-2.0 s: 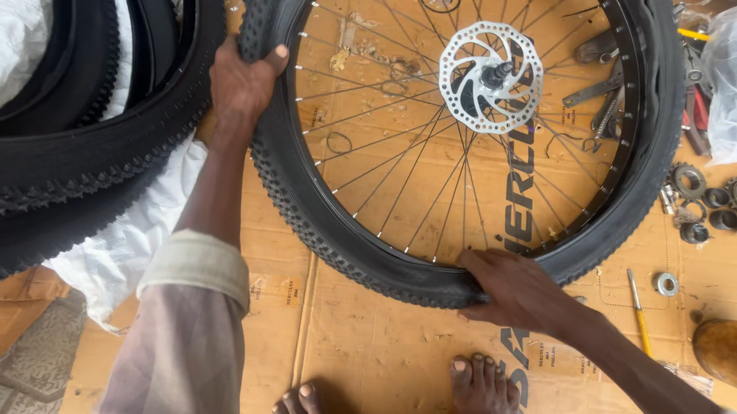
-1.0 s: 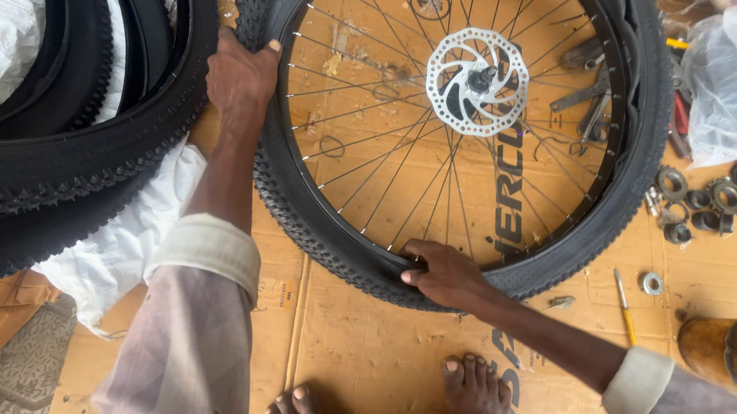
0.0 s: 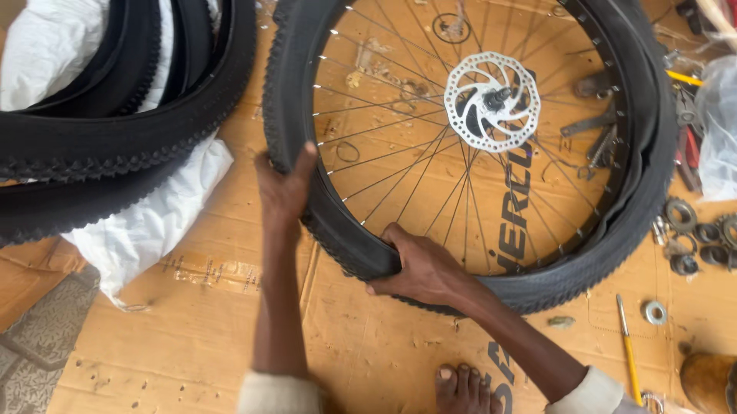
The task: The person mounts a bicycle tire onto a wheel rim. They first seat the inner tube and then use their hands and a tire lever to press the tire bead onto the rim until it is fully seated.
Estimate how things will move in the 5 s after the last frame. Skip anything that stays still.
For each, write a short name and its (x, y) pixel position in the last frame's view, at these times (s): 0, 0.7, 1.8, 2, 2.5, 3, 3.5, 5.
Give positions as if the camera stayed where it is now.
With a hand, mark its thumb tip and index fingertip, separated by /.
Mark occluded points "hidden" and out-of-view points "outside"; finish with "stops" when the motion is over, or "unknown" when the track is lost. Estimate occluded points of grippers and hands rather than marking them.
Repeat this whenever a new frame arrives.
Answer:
left hand: (313, 148)/(274, 154) (322, 174)/(318, 174) (346, 200)/(308, 211) (345, 203)/(313, 198) (337, 196)/(313, 181) (331, 173)/(298, 176) (328, 177)/(301, 186) (323, 166)/(306, 170)
right hand: (374, 289)/(389, 252) (353, 233)/(346, 224) (377, 289)/(386, 253) (363, 272)/(383, 249) (362, 248)/(362, 224) (347, 232)/(351, 211) (375, 286)/(389, 243) (362, 251)/(370, 231)

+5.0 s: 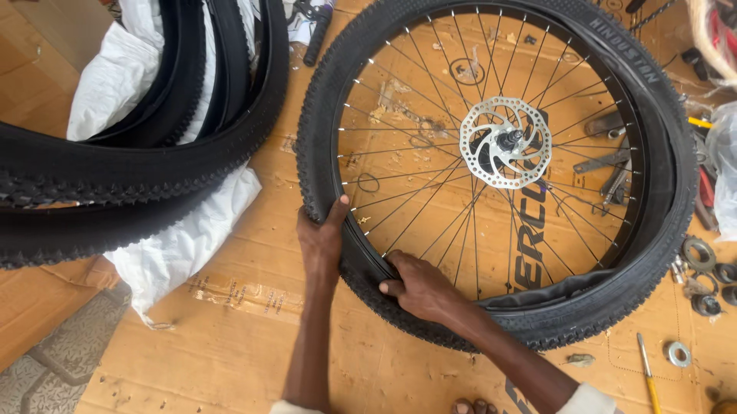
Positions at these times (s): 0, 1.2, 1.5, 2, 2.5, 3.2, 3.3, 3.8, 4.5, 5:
left hand: (346, 199)/(328, 202) (346, 228)/(333, 219) (346, 229)/(332, 219) (353, 207)/(338, 206) (346, 205)/(322, 213) (321, 168)/(340, 179) (327, 165)/(345, 181) (339, 156)/(320, 174) (381, 316)/(406, 253) (365, 302)/(403, 279)
right hand: (381, 284)/(389, 264) (385, 242)/(366, 222) (388, 244)/(361, 221) (374, 215)/(370, 220) (360, 215)/(356, 217) (390, 286)/(385, 279) (386, 286)/(385, 279) (380, 268)/(384, 259) (457, 360)/(450, 287) (457, 359)/(452, 312)

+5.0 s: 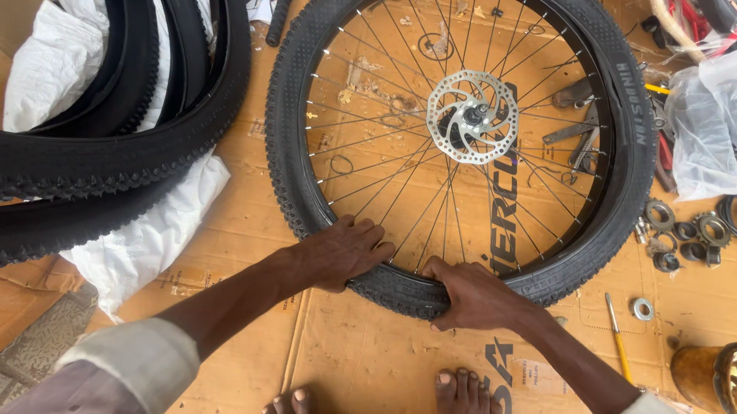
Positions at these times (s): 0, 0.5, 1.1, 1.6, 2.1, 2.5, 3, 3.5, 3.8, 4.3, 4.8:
bicycle wheel with black tire and disc rotor: (464, 124) (467, 122) (467, 120) (459, 118) (461, 107) (467, 113) (461, 120) stops
left hand: (344, 279)/(381, 254) (335, 283)/(369, 257) (301, 161)/(264, 171) (309, 169)/(321, 178) (316, 153)/(321, 157) (319, 154)/(291, 167) (379, 246)/(366, 209) (326, 269)/(352, 248) (344, 285)/(350, 247) (303, 169)/(289, 180) (305, 161)/(311, 168)
right hand: (438, 327)/(431, 283) (423, 328)/(414, 287) (366, 251)/(374, 252) (348, 248)/(339, 218) (346, 230)/(348, 209) (343, 237)/(344, 208) (388, 297)/(388, 247) (383, 307)/(381, 271) (371, 271)/(382, 258) (354, 242)/(351, 234) (344, 241)/(343, 232)

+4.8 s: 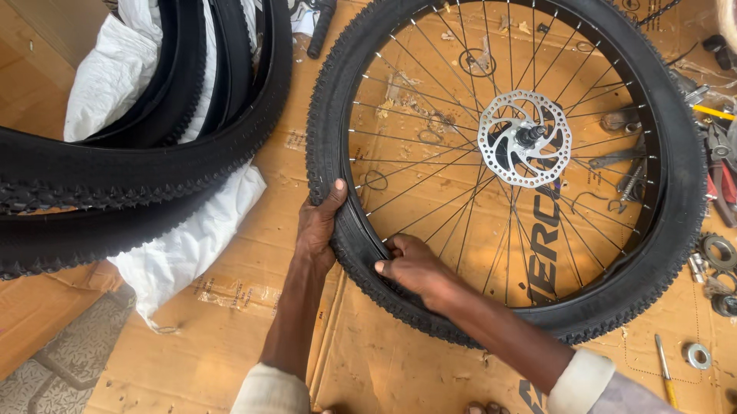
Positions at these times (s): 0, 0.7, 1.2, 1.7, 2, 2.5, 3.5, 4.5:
left hand: (343, 181)/(347, 186) (352, 175)/(317, 192) (382, 300)/(382, 259) (397, 297)/(384, 264) (357, 201)/(307, 209) (372, 214)/(337, 205) (341, 183)/(340, 193) (353, 301)/(381, 252)
right hand: (377, 264)/(376, 254) (373, 261)/(381, 235) (419, 339)/(433, 290) (408, 338)/(418, 309) (400, 280)/(412, 282) (389, 254)/(389, 252) (375, 261)/(373, 258) (425, 338)/(428, 311)

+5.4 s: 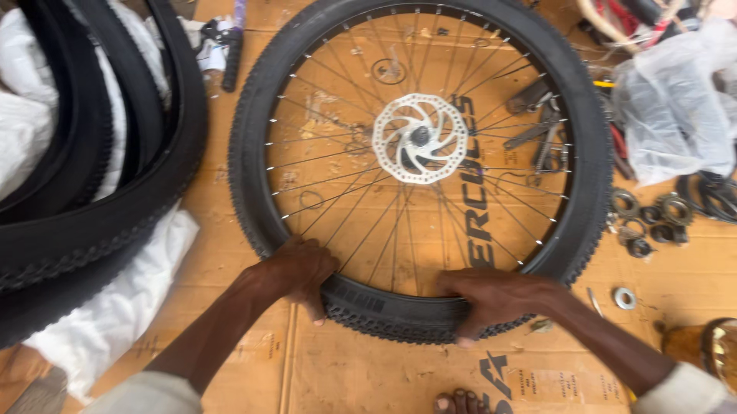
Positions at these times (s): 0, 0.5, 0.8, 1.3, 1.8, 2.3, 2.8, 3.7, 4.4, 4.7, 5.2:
bicycle wheel with black tire and disc rotor: (419, 146) (414, 149) (415, 149) (422, 145) (419, 143) (410, 134) (412, 132) (407, 142) (407, 145) (409, 146) (415, 141)
left hand: (314, 328)/(322, 282) (317, 323)/(324, 285) (317, 322)/(324, 288) (281, 217)/(233, 228) (309, 239)/(297, 235) (303, 232)/(288, 226) (294, 214)/(287, 221) (321, 316)/(322, 268) (331, 333)/(337, 289) (337, 329)/(343, 283) (377, 339)/(365, 286)
right hand: (459, 348)/(446, 311) (469, 350)/(446, 301) (358, 335)/(365, 289) (373, 334)/(365, 302) (346, 268)/(349, 263) (328, 264)/(325, 268) (320, 264)/(323, 263) (385, 343)/(390, 294) (451, 355)/(437, 297) (457, 350)/(439, 296) (480, 356)/(469, 308)

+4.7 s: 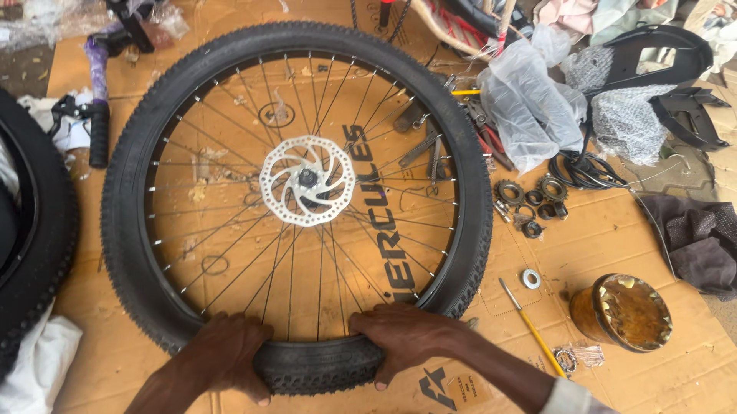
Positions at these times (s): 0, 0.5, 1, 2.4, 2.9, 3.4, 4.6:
bicycle wheel with black tire and disc rotor: (299, 192) (303, 186) (304, 191) (328, 177) (328, 177) (328, 177) (259, 205)
yellow screwdriver with green handle: (538, 335) (538, 335) (539, 339) (501, 302) stops
left hand: (257, 406)/(260, 350) (307, 401)/(288, 344) (406, 373)/(387, 321) (178, 77)/(159, 48) (149, 227)/(132, 195) (194, 360)/(188, 299) (131, 330)/(77, 319)
right hand: (385, 388)/(361, 334) (410, 386)/(388, 340) (541, 354)/(552, 342) (530, 251)/(535, 250) (468, 91)/(482, 104) (479, 140)/(479, 143) (193, 311)/(219, 304)

